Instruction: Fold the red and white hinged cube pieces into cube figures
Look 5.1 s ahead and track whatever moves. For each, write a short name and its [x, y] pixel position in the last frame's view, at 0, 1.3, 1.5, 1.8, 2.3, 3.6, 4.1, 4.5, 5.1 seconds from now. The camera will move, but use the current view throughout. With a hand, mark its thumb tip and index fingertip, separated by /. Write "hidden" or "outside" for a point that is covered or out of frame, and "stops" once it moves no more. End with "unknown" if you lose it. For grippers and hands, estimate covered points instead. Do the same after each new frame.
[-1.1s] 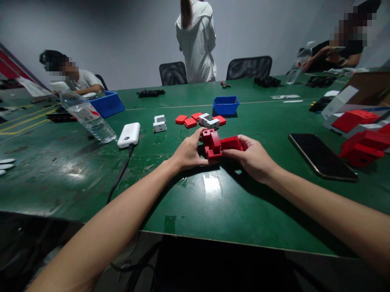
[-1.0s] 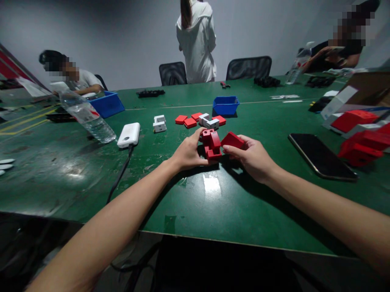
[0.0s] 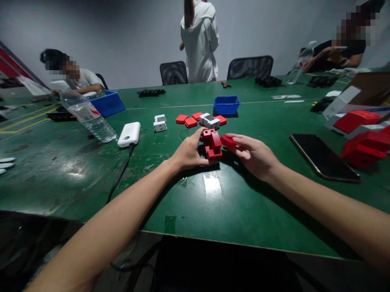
right hand: [231, 140]/[229, 136] [230, 150]/[235, 140] [233, 150]/[236, 140] [232, 148]/[235, 140] [226, 149]/[234, 140] [223, 146]/[224, 136] [223, 152]/[228, 137] [220, 152]/[229, 142] [223, 156]/[225, 145]

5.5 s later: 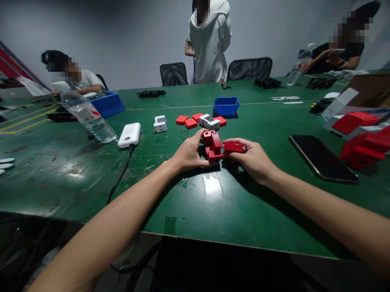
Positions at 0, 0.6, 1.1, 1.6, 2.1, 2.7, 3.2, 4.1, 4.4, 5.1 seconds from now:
flat red square piece: [234, 147] [231, 141] [233, 144] [228, 143] [226, 142] [230, 142] [232, 144] [230, 140] [234, 137] [226, 144]
right hand: [224, 155]/[223, 144] [226, 145]/[229, 135] [223, 147]/[232, 143] [229, 138]/[225, 140] [224, 148]/[225, 138] [228, 138]/[230, 137] [232, 130]/[232, 140] [228, 145]/[233, 136] [230, 138]/[235, 131] [224, 153]/[226, 133]

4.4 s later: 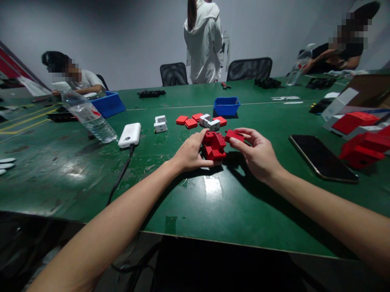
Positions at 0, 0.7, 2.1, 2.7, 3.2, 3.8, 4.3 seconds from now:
flat red square piece: [235, 137] [226, 143] [220, 144] [221, 152] stops
left hand: [218, 164]/[212, 130] [212, 160]/[210, 127] [215, 162]/[215, 127] [222, 171]/[223, 131] [227, 156]/[225, 144] [227, 150]/[224, 145] [220, 141]/[210, 142]
right hand: [230, 138]/[235, 131] [224, 153]/[226, 133] [219, 156]/[219, 129] [216, 160]/[215, 140] [216, 164]/[216, 144] [215, 160]/[214, 145] [224, 143]/[212, 139]

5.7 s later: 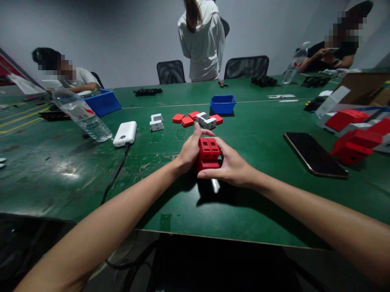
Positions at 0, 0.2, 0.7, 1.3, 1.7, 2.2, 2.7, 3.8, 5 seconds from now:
red hinged block assembly: [208, 152] [203, 154] [203, 151] [198, 148] [201, 146] [202, 146] [205, 149] [196, 148] [199, 157]
flat red square piece: [210, 165] [203, 166] [203, 162] [199, 154] [204, 159] [206, 156] [209, 153] [200, 152] [201, 163]
left hand: [199, 120]/[212, 137] [186, 120]/[208, 141] [180, 121]/[207, 141] [177, 116]/[203, 135] [180, 113]/[204, 128] [188, 111]/[204, 135] [191, 117]/[205, 138] [177, 119]/[199, 136] [191, 120]/[204, 143]
right hand: [197, 177]/[199, 141] [193, 181]/[194, 143] [191, 173]/[195, 148] [187, 163]/[187, 144] [185, 168]/[191, 147] [190, 165]/[196, 149] [198, 163]/[201, 153] [188, 170]/[194, 130] [190, 178]/[195, 142]

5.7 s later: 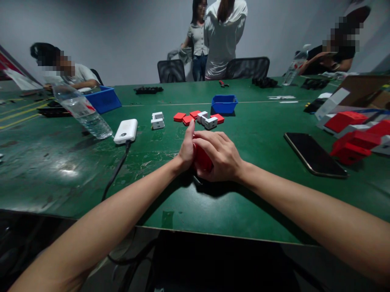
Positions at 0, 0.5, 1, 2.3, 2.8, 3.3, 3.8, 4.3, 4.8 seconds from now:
left hand: [194, 115]/[213, 140] [196, 118]/[209, 143] [197, 117]/[205, 144] unknown
right hand: [197, 165]/[189, 144] [198, 162]/[191, 149] [198, 161]/[193, 152] [200, 161]/[197, 155] [199, 164]/[199, 152] [194, 167]/[194, 140] [197, 166]/[195, 145] [195, 161]/[193, 139] [197, 159]/[194, 147]

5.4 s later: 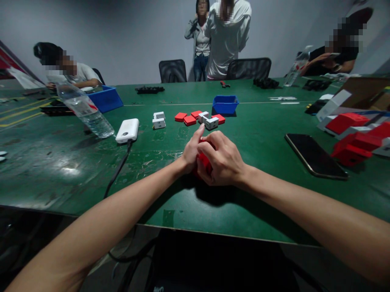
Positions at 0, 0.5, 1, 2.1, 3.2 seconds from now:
red hinged block assembly: [203, 161] [203, 161] [206, 160] [209, 162] [204, 152]
left hand: [205, 119]/[206, 143] [206, 123]/[209, 141] [208, 127]/[205, 145] [210, 127]/[209, 147] unknown
right hand: [198, 160]/[197, 155] [200, 158]/[198, 151] [201, 165]/[198, 151] [203, 168]/[200, 154] [194, 167]/[197, 139]

